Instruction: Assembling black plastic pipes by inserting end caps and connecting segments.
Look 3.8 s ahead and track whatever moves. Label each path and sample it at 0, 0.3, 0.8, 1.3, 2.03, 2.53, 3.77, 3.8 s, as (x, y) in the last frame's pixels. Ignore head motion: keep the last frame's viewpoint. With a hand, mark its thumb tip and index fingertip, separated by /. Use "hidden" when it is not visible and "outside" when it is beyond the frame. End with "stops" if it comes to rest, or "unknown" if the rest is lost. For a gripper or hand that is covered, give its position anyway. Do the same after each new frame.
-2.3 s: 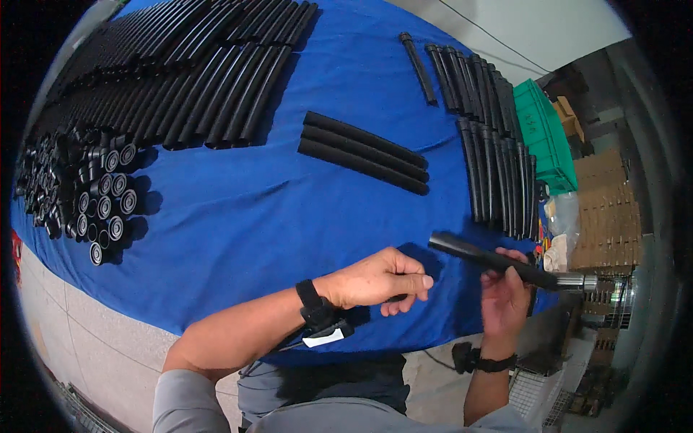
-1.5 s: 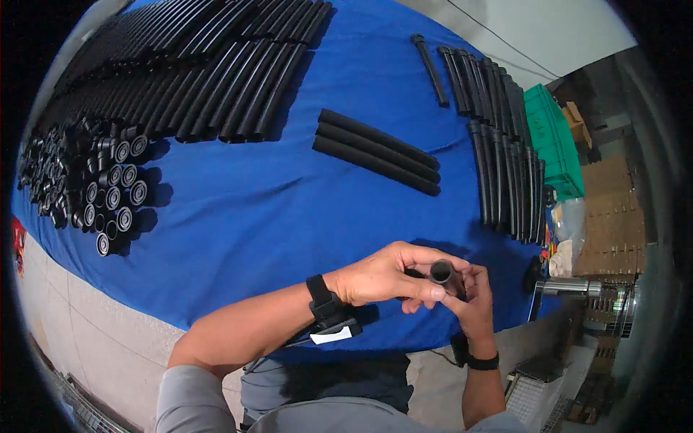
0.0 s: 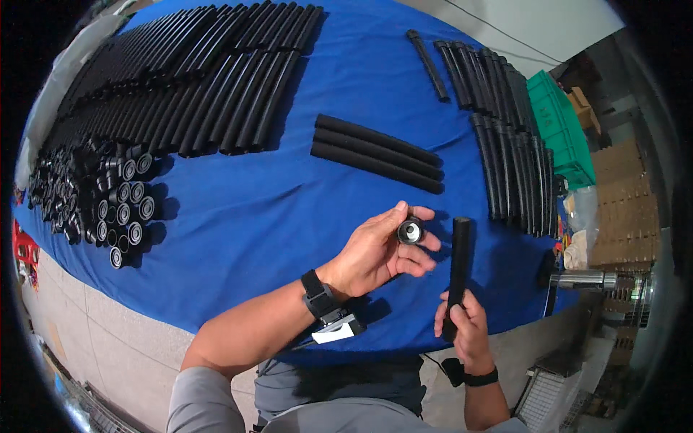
black plastic pipe: (458, 277) (447, 280) (452, 279) (415, 293) stops
black round end cap: (409, 232) (413, 245) (407, 245) (394, 230) (389, 239) hidden (378, 242) (378, 241)
left hand: (403, 204)/(429, 215) (404, 203)/(433, 242) (400, 195)/(423, 238) (384, 185)/(411, 221) (384, 193)/(401, 237) unknown
right hand: (452, 306)/(445, 298) (448, 304)/(438, 300) (453, 305)/(442, 297) (428, 328)/(410, 316) (428, 328)/(423, 296) (420, 328)/(432, 290) (423, 322)/(407, 319) (427, 318)/(410, 317)

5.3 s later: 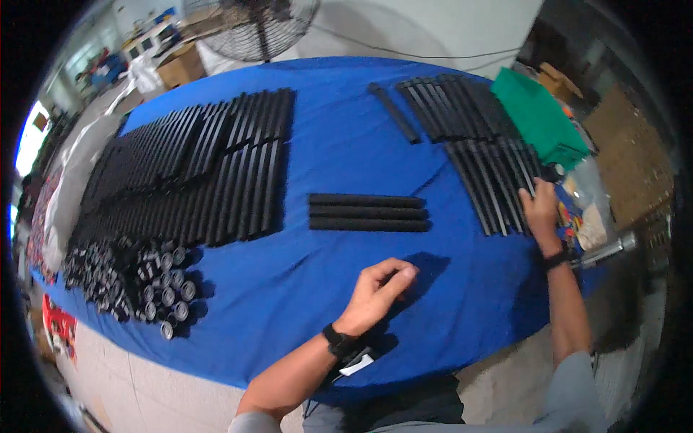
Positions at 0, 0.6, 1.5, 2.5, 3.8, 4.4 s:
black plastic pipe: (369, 225) (358, 232) (443, 266) (425, 306) (428, 313) (464, 275)
black round end cap: hidden hidden (348, 297) (388, 320) (390, 329) (401, 323)
left hand: (406, 271)/(412, 278) (264, 300)/(259, 283) (360, 273)/(370, 270) (414, 321)/(432, 291) (419, 330)/(440, 301) (426, 306)/(437, 289)
right hand: (521, 190)/(531, 178) (406, 258)/(391, 230) (454, 300)/(457, 284) (446, 328)/(451, 303) (449, 328)/(451, 304) (509, 270)/(496, 267)

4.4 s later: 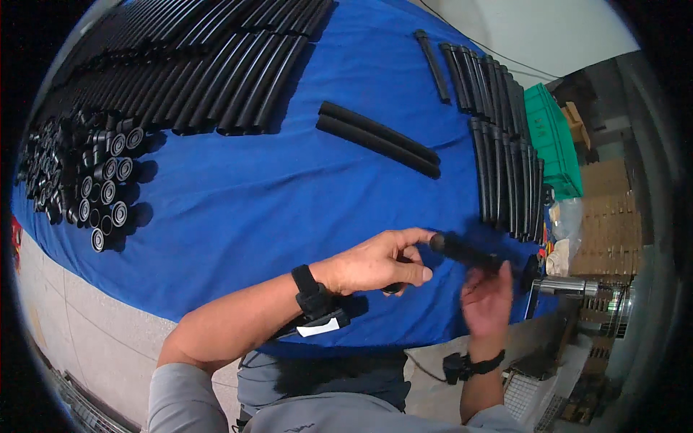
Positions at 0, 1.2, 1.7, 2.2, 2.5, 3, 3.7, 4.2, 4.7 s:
black plastic pipe: (469, 253) (441, 275) (439, 278) (440, 286) (443, 283) (437, 276) (427, 261) (401, 273) (389, 275)
black round end cap: (394, 284) (393, 292) (391, 294) (393, 301) (392, 299) (391, 293) (380, 204) (371, 201) (366, 205)
left hand: (430, 273)/(442, 258) (433, 295)/(453, 270) (430, 301)/(452, 272) (429, 312)/(454, 282) (432, 307)/(458, 277) (432, 294)/(454, 267) (373, 176)/(387, 180) (360, 162)/(382, 185) (367, 164)/(379, 198)
right hand: (506, 264)/(495, 257) (446, 297)/(458, 262) (446, 295)/(458, 253) (445, 296)/(456, 253) (446, 298)/(454, 252) (446, 295)/(451, 260) (431, 298)/(428, 281) (413, 315)/(404, 287) (407, 313)/(396, 280)

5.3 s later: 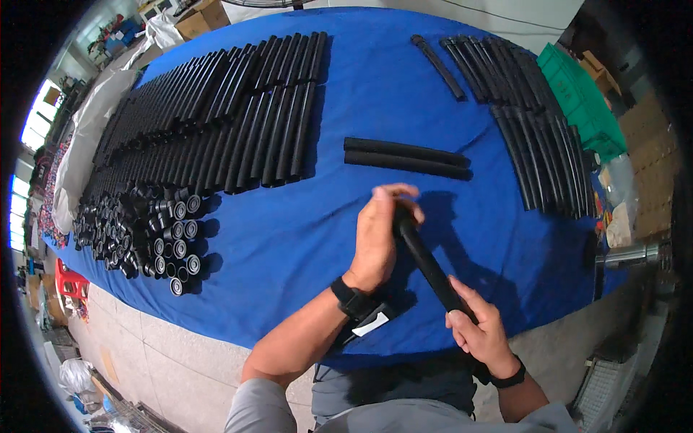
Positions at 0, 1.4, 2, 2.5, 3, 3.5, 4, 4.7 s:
black plastic pipe: (437, 277) (436, 283) (436, 273) (431, 274) (442, 267) (444, 268) (444, 265) (450, 262)
black round end cap: (402, 214) (391, 219) (390, 216) (387, 225) (384, 214) (390, 214) (390, 212) (402, 207)
left hand: (379, 182)/(415, 199) (403, 206)/(406, 216) (408, 209)/(403, 215) (395, 198)/(393, 211) (402, 199)/(397, 213) (406, 200)/(403, 213) (407, 199)/(404, 212) (422, 198)/(420, 210)
right hand: (449, 317)/(450, 279) (457, 313)/(432, 301) (453, 310)/(453, 290) (445, 309)/(456, 284) (467, 305)/(474, 291) (465, 303)/(472, 289) (467, 301)/(473, 282) (469, 299)/(472, 279)

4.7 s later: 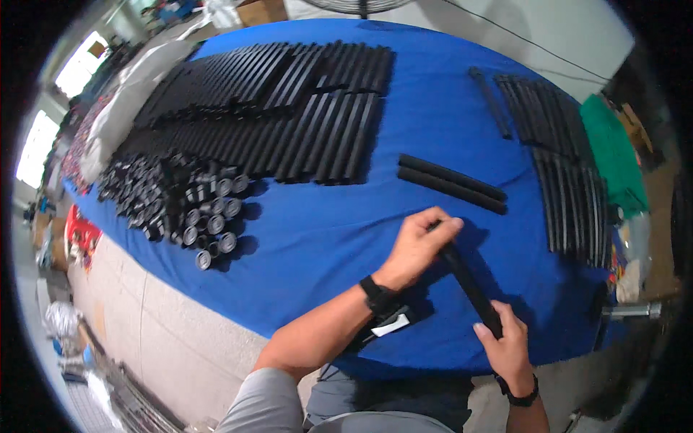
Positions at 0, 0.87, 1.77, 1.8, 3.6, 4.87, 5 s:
black round end cap: (437, 228) (439, 235) (443, 227) (444, 227) (461, 228) (430, 235) (428, 232)
left hand: (458, 222)/(453, 234) (467, 225)/(459, 237) (456, 231)/(450, 218) (457, 232)/(449, 220) (476, 234)/(470, 229) (431, 221)/(425, 226) (429, 220)/(423, 225)
right hand: (483, 324)/(489, 306) (487, 335)/(476, 320) (472, 326)/(476, 316) (475, 324)/(482, 311) (602, 328)/(610, 322) (461, 328)/(470, 305) (464, 321)/(479, 301)

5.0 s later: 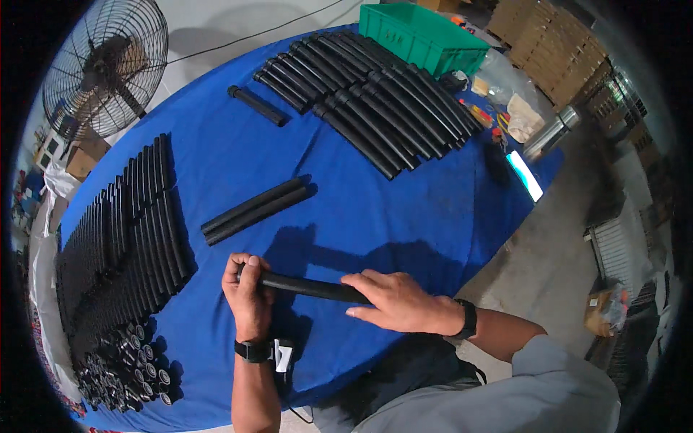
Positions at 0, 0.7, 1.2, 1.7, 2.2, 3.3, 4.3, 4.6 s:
black plastic pipe: (310, 288) (306, 294) (304, 303) (302, 304) (308, 60) (271, 100) stops
black round end cap: (247, 274) (240, 280) (226, 287) (234, 288) (270, 40) (246, 85) stops
black plastic pipe: (259, 214) (259, 214) (259, 214) (259, 214) (259, 214) (249, 222) (297, 265) (323, 248)
left hand: (253, 258)/(254, 264) (245, 262)/(247, 269) (229, 269)/(234, 279) (231, 268)/(237, 273) (243, 263)/(264, 256) (269, 251)/(278, 252) (160, 346)/(148, 339) (189, 318)/(184, 300)
right hand: (351, 308)/(349, 282) (344, 311)/(346, 309) (316, 304)/(322, 310) (320, 316)/(332, 307) (301, 73)/(317, 65) (285, 209)/(262, 188) (329, 262)/(325, 249) (354, 265)/(351, 247)

